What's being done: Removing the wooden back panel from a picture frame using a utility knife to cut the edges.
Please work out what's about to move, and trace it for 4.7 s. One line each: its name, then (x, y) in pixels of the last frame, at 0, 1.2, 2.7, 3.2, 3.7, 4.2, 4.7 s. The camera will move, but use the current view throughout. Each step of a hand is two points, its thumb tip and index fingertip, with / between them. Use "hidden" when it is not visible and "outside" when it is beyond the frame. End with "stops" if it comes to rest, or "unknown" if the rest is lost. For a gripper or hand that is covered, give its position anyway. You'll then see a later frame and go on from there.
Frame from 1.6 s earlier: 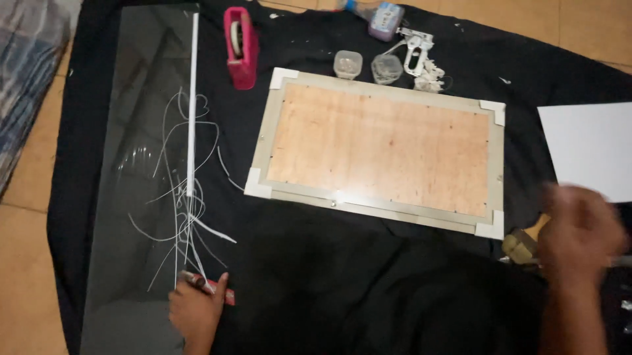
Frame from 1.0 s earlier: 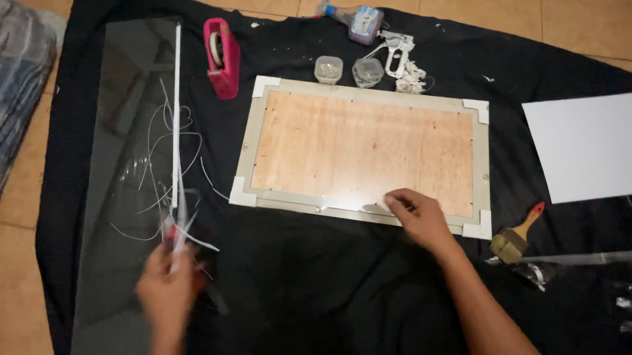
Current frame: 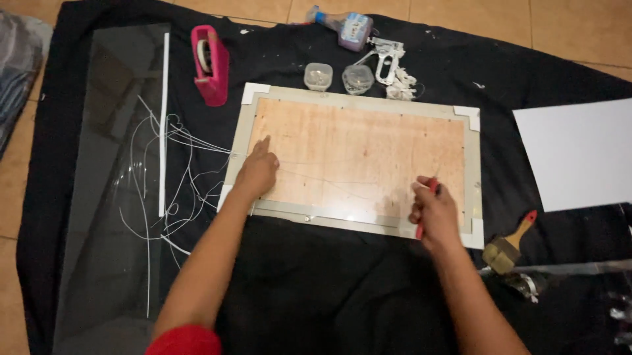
red utility knife: (427, 202) (510, 188) (487, 182) (507, 202) (531, 215) (532, 200) (291, 157)
picture frame with wooden back panel: (355, 161) (355, 161) (351, 157) (344, 166) (381, 159) (383, 152) (383, 152)
paintbrush with red-tipped handle: (509, 246) (509, 246) (513, 223) (528, 241) (538, 264) (526, 252) (526, 252)
tangle of thin white trimmings: (178, 187) (133, 196) (132, 204) stops
left hand: (275, 164)/(274, 163) (225, 203)/(218, 179) (243, 158)/(219, 167) (238, 153)/(223, 183) (262, 172)/(247, 164) (248, 216)/(256, 176) (247, 219)/(246, 173)
right hand: (414, 185)/(418, 179) (497, 194)/(495, 185) (480, 194)/(480, 194) (502, 210)/(505, 217) (519, 227)/(525, 234) (521, 215)/(535, 215) (288, 155)/(294, 152)

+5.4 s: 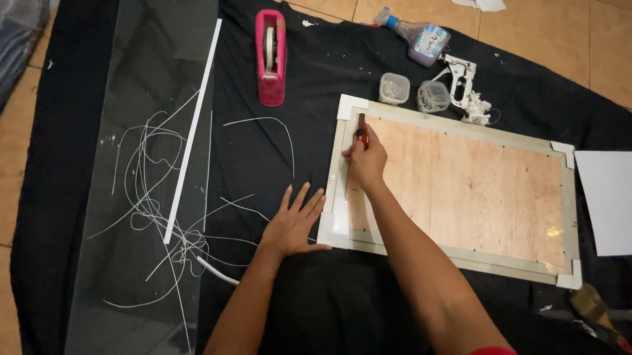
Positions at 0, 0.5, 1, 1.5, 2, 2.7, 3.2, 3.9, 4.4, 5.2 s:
red utility knife: (362, 136) (356, 136) (355, 148) (348, 173) (346, 221) (466, 214) (580, 254) (579, 258) (588, 241) (558, 190)
picture frame with wooden back panel: (456, 187) (456, 187) (456, 187) (456, 187) (456, 187) (456, 187) (436, 199) (441, 207) (426, 202) (426, 202)
left hand: (330, 251)/(325, 198) (329, 251)/(323, 199) (327, 250)/(322, 198) (327, 248)/(322, 197) (328, 249)/(322, 198) (334, 246)/(327, 193) (341, 172)/(311, 165) (341, 176)/(307, 190) (440, 222)/(401, 185) (480, 295)/(489, 244)
right hand: (361, 143)/(368, 126) (354, 142)/(360, 125) (355, 146)/(355, 135) (347, 176)/(351, 161) (345, 227)/(346, 210) (471, 231)/(468, 222) (571, 265)/(574, 262) (568, 273)/(578, 281) (577, 252)/(568, 248) (559, 203)/(562, 186)

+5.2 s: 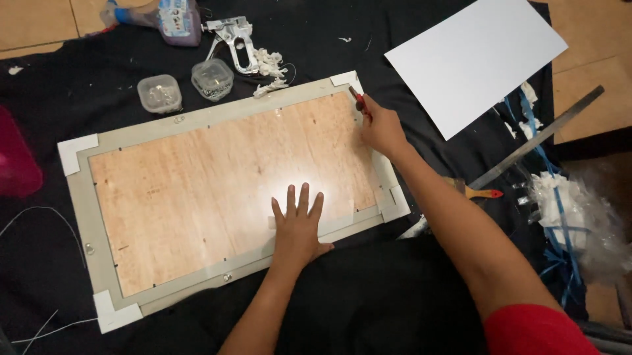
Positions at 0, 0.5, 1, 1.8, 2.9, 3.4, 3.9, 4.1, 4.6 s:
red utility knife: (361, 105) (361, 104) (359, 105) (370, 122) (380, 156) (382, 163) (392, 179) (396, 191) (401, 203)
right hand: (367, 118)/(365, 98) (367, 118)/(363, 99) (364, 119)/(361, 106) (376, 138)/(375, 134) (382, 171)/(380, 153) (385, 181)/(381, 162) (394, 197)/(391, 178) (398, 210)/(392, 191) (405, 215)/(400, 195)

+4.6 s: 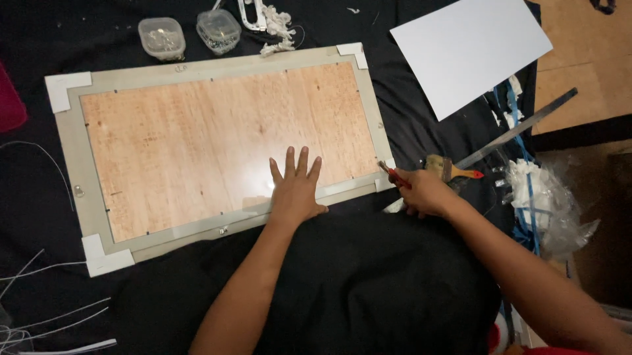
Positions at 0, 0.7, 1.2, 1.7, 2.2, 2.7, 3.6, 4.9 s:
red utility knife: (397, 178) (404, 155) (376, 157) (172, 224) (145, 227) (133, 230) (188, 213) (228, 204)
left hand: (323, 209)/(318, 159) (321, 207)/(314, 159) (195, 159)/(162, 122) (109, 221)/(42, 194) (103, 222)/(41, 198) (100, 221)/(38, 196) (106, 217)/(42, 192) (186, 236)/(173, 210)
right hand: (401, 189)/(396, 171) (407, 165)/(407, 155) (380, 170)/(384, 159) (192, 230)/(174, 216) (166, 229)/(145, 220) (149, 228)/(140, 223) (203, 214)/(196, 207) (246, 203)/(232, 200)

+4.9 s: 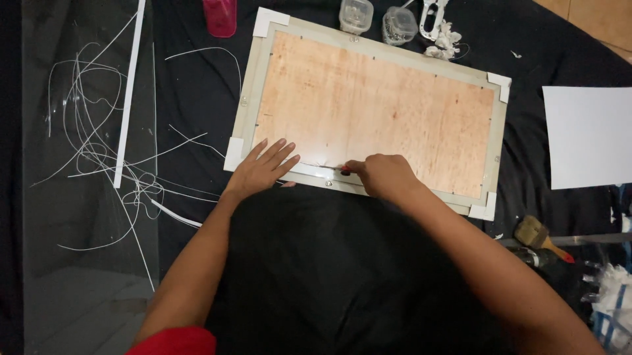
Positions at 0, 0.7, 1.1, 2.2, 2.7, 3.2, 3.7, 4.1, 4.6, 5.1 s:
red utility knife: (346, 169) (359, 171) (371, 173) (366, 175) (379, 175) (433, 184) (505, 196) (503, 217) (471, 194) (380, 175)
left hand: (295, 181)/(300, 155) (295, 182)/(300, 155) (291, 171)/(292, 151) (316, 196)/(331, 162) (319, 194)/(332, 163) (352, 173)/(335, 125) (340, 199)/(357, 147) (338, 193)/(359, 157) (350, 175)/(337, 118) (338, 169)/(314, 112)
right hand: (363, 173)/(348, 167) (377, 176)/(364, 171) (387, 179)/(374, 170) (385, 175)/(371, 173) (397, 178)/(390, 177) (435, 191)/(433, 182) (505, 191)/(511, 167) (510, 205)/(512, 190) (467, 201)/(467, 190) (385, 182)/(378, 173)

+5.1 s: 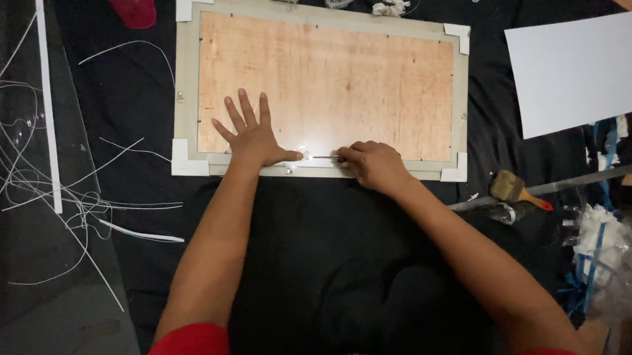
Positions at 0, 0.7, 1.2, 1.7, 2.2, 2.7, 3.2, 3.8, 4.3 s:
red utility knife: (342, 157) (338, 157) (343, 157) (347, 156) (353, 154) (361, 155) (374, 156) (377, 157) (384, 156)
left hand: (298, 156)/(262, 97) (302, 154)/(261, 97) (300, 155)/(261, 97) (300, 155)/(260, 97) (316, 154)/(271, 96) (319, 157)/(273, 98) (320, 155)/(275, 98) (336, 148)/(308, 101) (349, 157)/(312, 103)
right hand: (348, 164)/(340, 155) (344, 164)/(336, 156) (345, 164)/(342, 157) (351, 162)/(351, 158) (355, 163)/(359, 157) (363, 163)/(367, 158) (377, 165)/(381, 160) (380, 166)/(377, 157) (386, 162)/(385, 159)

